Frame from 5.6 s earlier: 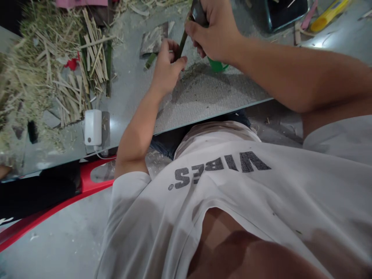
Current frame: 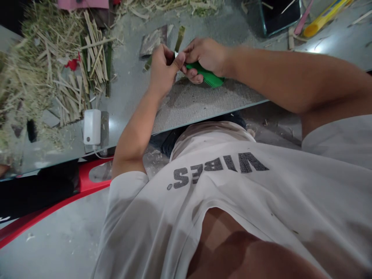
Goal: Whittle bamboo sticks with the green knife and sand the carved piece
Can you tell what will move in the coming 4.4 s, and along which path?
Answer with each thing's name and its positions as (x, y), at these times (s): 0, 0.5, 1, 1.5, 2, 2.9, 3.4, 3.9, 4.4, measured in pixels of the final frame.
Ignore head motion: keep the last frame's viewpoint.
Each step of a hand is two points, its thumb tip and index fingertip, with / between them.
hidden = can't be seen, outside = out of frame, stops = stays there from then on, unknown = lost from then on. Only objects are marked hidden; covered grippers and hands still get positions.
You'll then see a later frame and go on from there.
right hand: (185, 69)/(183, 68) (184, 70)/(183, 68) (182, 68)/(183, 69) (182, 68)/(183, 67) (182, 68)/(183, 69) (176, 59)/(183, 65) (182, 69)/(185, 67) (176, 58)/(184, 63) (180, 63)/(184, 63)

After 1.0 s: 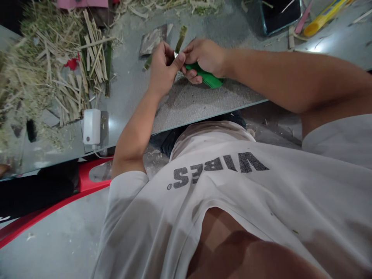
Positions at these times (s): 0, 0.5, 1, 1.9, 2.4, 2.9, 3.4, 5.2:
right hand: (182, 67)/(183, 68) (182, 68)/(183, 67) (182, 68)/(183, 68) (176, 58)/(183, 64) (182, 68)/(185, 67) (176, 58)/(184, 62) (180, 62)/(184, 62) (176, 69)/(185, 69)

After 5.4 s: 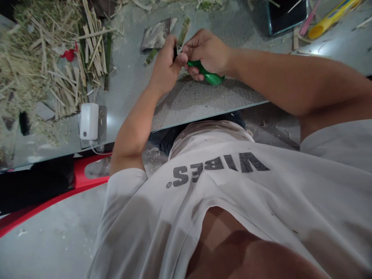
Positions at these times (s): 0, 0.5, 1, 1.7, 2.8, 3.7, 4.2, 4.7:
green-handled knife: (200, 68) (201, 69) (202, 69) (202, 69) (202, 65) (205, 67) (200, 64) (213, 38)
green bamboo stick: (180, 42) (181, 44) (181, 44) (180, 44) (180, 41) (183, 46) (174, 40) (183, 53)
left hand: (194, 55)/(188, 54) (199, 60)/(196, 62) (188, 53)/(183, 55) (186, 53)/(183, 55) (179, 54)/(178, 57) (190, 56)/(183, 60) (185, 45)/(172, 52) (186, 55)/(184, 53)
right hand: (176, 69)/(187, 65) (181, 73)/(190, 69) (178, 66)/(190, 67) (181, 69)/(189, 68) (174, 56)/(188, 63) (180, 66)/(191, 66) (177, 21)/(189, 49) (184, 19)/(198, 26)

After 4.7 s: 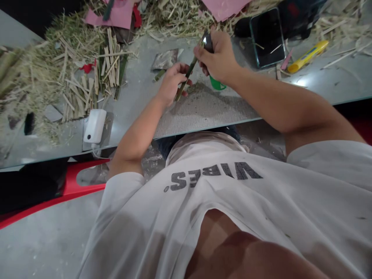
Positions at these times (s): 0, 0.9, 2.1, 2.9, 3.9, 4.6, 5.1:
green-handled knife: (213, 66) (215, 62) (210, 73) (206, 87) stops
green bamboo stick: (188, 74) (194, 65) (193, 64) (189, 68) stops
left hand: (190, 76)/(189, 75) (192, 77)/(187, 79) (196, 70)/(188, 74) (198, 75)/(186, 76) (192, 79)/(187, 77) (192, 76)/(185, 76) (191, 78)/(186, 76)
right hand: (190, 50)/(201, 57) (190, 34)/(201, 43) (197, 28)/(199, 60) (185, 81)/(194, 88) (183, 82)/(192, 84) (184, 83)/(191, 83) (180, 79)/(191, 88)

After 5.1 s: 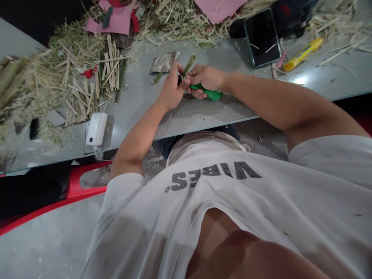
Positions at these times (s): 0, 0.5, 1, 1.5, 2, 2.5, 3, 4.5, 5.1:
left hand: (188, 80)/(184, 78) (187, 78)/(180, 78) (187, 75)/(180, 79) (191, 77)/(185, 81) (190, 80)/(185, 81) (187, 77)/(183, 80) (187, 81)/(184, 82) (191, 78)/(194, 83) (186, 73)/(182, 75)
right hand: (178, 80)/(189, 89) (178, 78)/(189, 86) (178, 73)/(188, 86) (177, 80)/(190, 90) (179, 84)/(190, 91) (177, 75)/(190, 87) (178, 80)/(191, 88) (182, 78)/(192, 85) (180, 75)/(190, 83)

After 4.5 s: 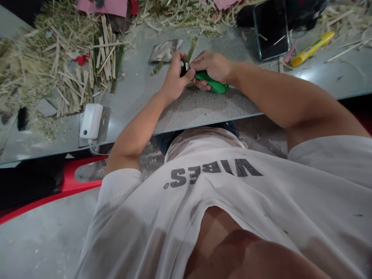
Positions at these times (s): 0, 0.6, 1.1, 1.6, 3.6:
left hand: (193, 69)/(196, 75) (189, 62)/(184, 65) (195, 62)/(184, 64) (201, 64)/(185, 67) (200, 58)/(182, 65)
right hand: (184, 68)/(194, 77) (182, 65)/(192, 75) (182, 61)/(193, 81) (185, 57)/(191, 83) (183, 70)/(193, 79)

